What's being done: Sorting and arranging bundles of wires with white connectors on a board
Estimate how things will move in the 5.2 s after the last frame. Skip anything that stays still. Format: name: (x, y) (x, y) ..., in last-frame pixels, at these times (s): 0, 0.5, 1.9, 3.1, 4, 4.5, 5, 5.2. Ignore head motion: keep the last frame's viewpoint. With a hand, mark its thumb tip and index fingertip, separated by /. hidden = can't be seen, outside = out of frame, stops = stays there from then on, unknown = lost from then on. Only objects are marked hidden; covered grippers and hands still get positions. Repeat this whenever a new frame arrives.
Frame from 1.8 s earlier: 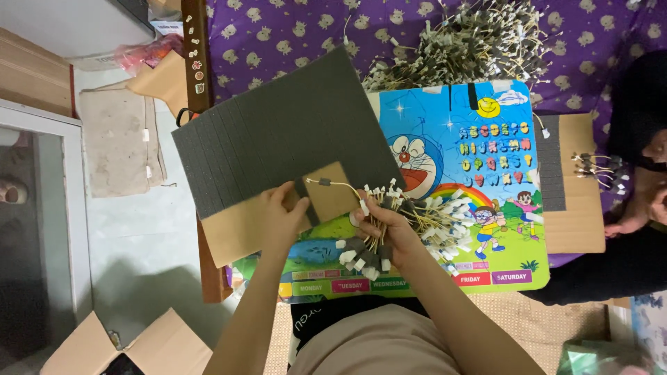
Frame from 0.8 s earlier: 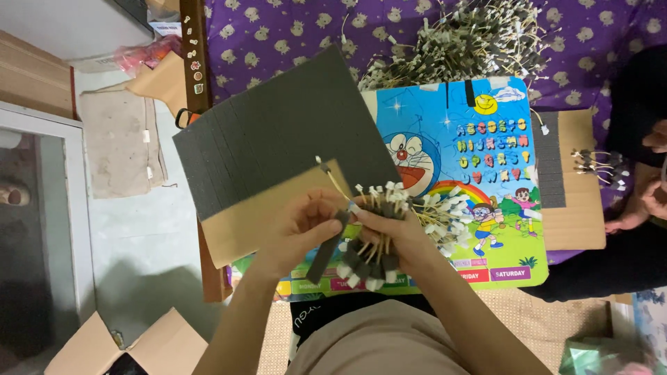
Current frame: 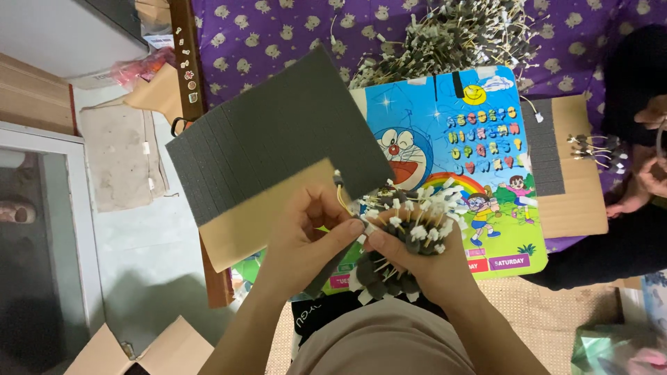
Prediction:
bundle of wires with white connectors: (404, 253) (416, 242) (442, 247) (430, 262) (422, 271) (430, 253) (476, 264) (515, 258)
dark foam strip: (331, 265) (366, 220) (398, 223) (388, 234) (387, 247) hidden hidden hidden
left hand: (361, 226)/(342, 214) (348, 242)/(352, 248) (387, 261)/(390, 261) (388, 251)/(396, 221) (385, 263)/(376, 222) (395, 265)/(397, 253) (399, 238)/(404, 250) (385, 227)/(388, 226)
right hand: (372, 236)/(373, 220) (402, 217)/(400, 210) (422, 214)/(427, 220) (409, 235)/(408, 230) (407, 237)/(394, 247) (406, 225)/(402, 222) (452, 241)/(457, 234) (484, 240)/(496, 230)

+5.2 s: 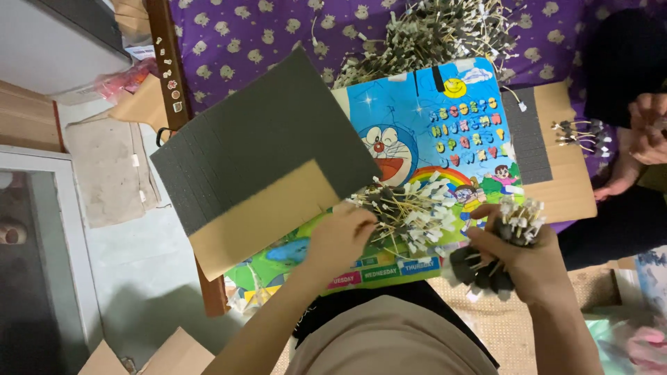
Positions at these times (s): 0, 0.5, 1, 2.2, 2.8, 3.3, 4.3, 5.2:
bundle of wires with white connectors: (500, 248) (472, 251) (449, 262) (459, 253) (383, 229) (395, 240) (400, 251) (403, 266)
dark foam strip: hidden hidden hidden (332, 181) (312, 221) (326, 239) (319, 224) (359, 241)
yellow wire with white connectors: hidden (379, 232) (387, 245) hidden (347, 167) (360, 176) (365, 183) (348, 205)
left hand: (373, 225)/(376, 224) (392, 232)/(391, 226) (362, 243)/(365, 235) (322, 186)/(330, 175) (303, 215)/(310, 228) (320, 265)/(343, 208) (307, 199)/(295, 167) (362, 237)/(366, 174)
right hand: (469, 231)/(480, 221) (442, 231)/(452, 242) (425, 246)/(418, 236) (441, 227)/(436, 214) (361, 215)/(357, 200) (379, 216)/(370, 205) (383, 225)/(378, 213) (382, 238)/(376, 229)

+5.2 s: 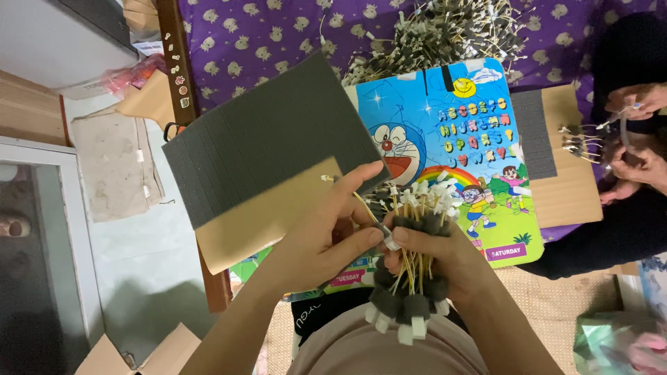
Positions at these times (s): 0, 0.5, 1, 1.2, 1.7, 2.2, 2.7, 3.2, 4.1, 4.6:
bundle of wires with white connectors: (415, 262) (418, 263) (430, 264) (430, 275) (430, 261) (434, 258) (434, 261) (434, 263) (430, 267) (427, 270)
dark foam strip: (373, 235) (381, 232) (385, 238) (369, 241) (379, 236) (391, 224) (387, 222) (385, 231) (380, 241) (373, 244)
yellow wire with white connectors: (360, 200) (364, 200) (344, 223) (345, 221) (348, 214) (350, 208) (351, 214) (343, 233) (334, 245) (320, 247)
left hand: (377, 231)/(382, 168) (388, 221)/(350, 228) (354, 224)/(379, 225) (352, 222)/(368, 211) (376, 243)/(385, 231) (365, 244)/(385, 236) (384, 253)/(397, 209) (389, 256)/(396, 219) (389, 260)/(398, 225) (386, 253)/(382, 241)
right hand: (394, 234)/(387, 225) (393, 233)/(394, 236) (414, 237)/(407, 229) (403, 264)/(403, 257) (394, 233)/(420, 254) (415, 223)/(410, 219) (403, 237)/(405, 230) (402, 232)/(408, 243) (401, 232)/(411, 235) (402, 235)/(401, 235)

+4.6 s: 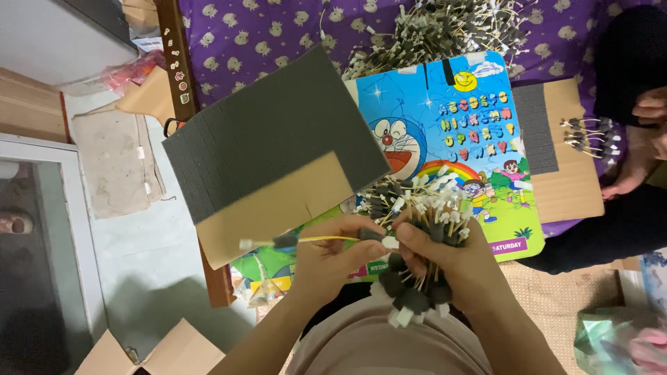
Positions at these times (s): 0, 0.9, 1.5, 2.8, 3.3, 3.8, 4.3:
bundle of wires with white connectors: (425, 262) (515, 248) (438, 243) (472, 224) (411, 234) (423, 234) (423, 236)
dark foam sheet on tan backing: (275, 155) (275, 155) (275, 155) (288, 151) (291, 165) stops
dark foam strip: hidden hidden hidden (369, 184) (334, 248) (347, 231) (352, 220)
yellow wire with white connectors: hidden hidden (403, 231) (423, 160) (355, 184) (349, 192) (346, 195)
left hand: (383, 246)/(380, 234) (381, 221)/(385, 226) (397, 230)/(399, 232) (346, 206)/(340, 229) (319, 244)/(321, 241) (358, 259)/(371, 223) (354, 232)/(368, 190)
right hand: (400, 227)/(399, 228) (495, 218)/(491, 205) (405, 232)/(417, 241) (466, 183)/(463, 183) (395, 211)/(390, 203) (408, 202)/(401, 198) (416, 203)/(405, 200)

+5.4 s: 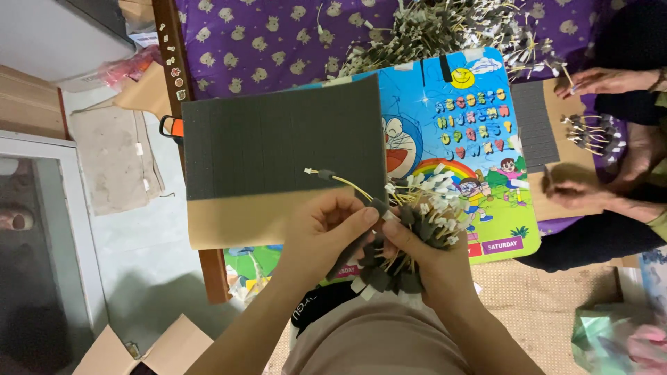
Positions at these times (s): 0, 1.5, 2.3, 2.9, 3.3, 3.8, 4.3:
bundle of wires with white connectors: (412, 248) (415, 285) (437, 255) (434, 258) (435, 260) (424, 263) (422, 256)
dark foam strip: (356, 240) (368, 245) (396, 225) (391, 216) (388, 228) (383, 238) hidden
yellow wire with white connectors: (348, 184) (334, 279) (364, 193) (351, 190) (336, 216) (335, 255) hidden
left hand: (374, 213)/(366, 224) (348, 217)/(370, 214) (385, 254)/(395, 247) (387, 254)/(397, 206) (391, 247)/(396, 213) (393, 248)/(391, 225) (406, 264)/(382, 291)
right hand: (387, 224)/(392, 215) (399, 264)/(392, 256) (412, 218)/(426, 221) (401, 242)/(416, 226) (405, 234)/(408, 217) (400, 229)/(409, 247) (390, 240)/(386, 234)

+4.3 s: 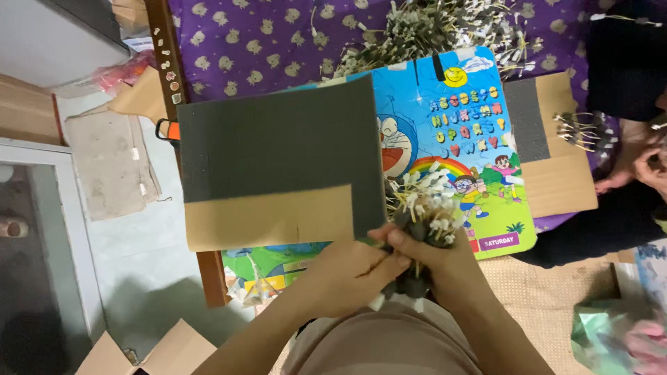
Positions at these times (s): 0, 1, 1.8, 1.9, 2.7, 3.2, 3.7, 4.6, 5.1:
bundle of wires with white connectors: (420, 252) (468, 264) (459, 270) (448, 253) (417, 217) (410, 229) (420, 236) (420, 236) (416, 246)
dark foam strip: hidden hidden (360, 209) (360, 209) (362, 219) (355, 221) (366, 226) (373, 216) (372, 216)
yellow wire with white connectors: hidden (412, 249) (391, 274) (390, 259) (382, 155) (366, 194) (362, 182) (362, 180) (355, 190)
left hand: (404, 259)/(381, 288) (393, 260)/(389, 263) (377, 221)/(378, 220) (355, 202)/(344, 190) (351, 224)/(360, 211) (361, 221)/(352, 191) (383, 211)/(371, 200) (371, 216)/(362, 213) (371, 218)/(361, 214)
right hand: (388, 236)/(383, 231) (442, 250)/(453, 257) (435, 263)/(431, 243) (429, 227)/(421, 217) (409, 179)/(390, 184) (391, 204)/(385, 191) (393, 218)/(401, 206) (384, 213)/(405, 208) (384, 219)/(395, 219)

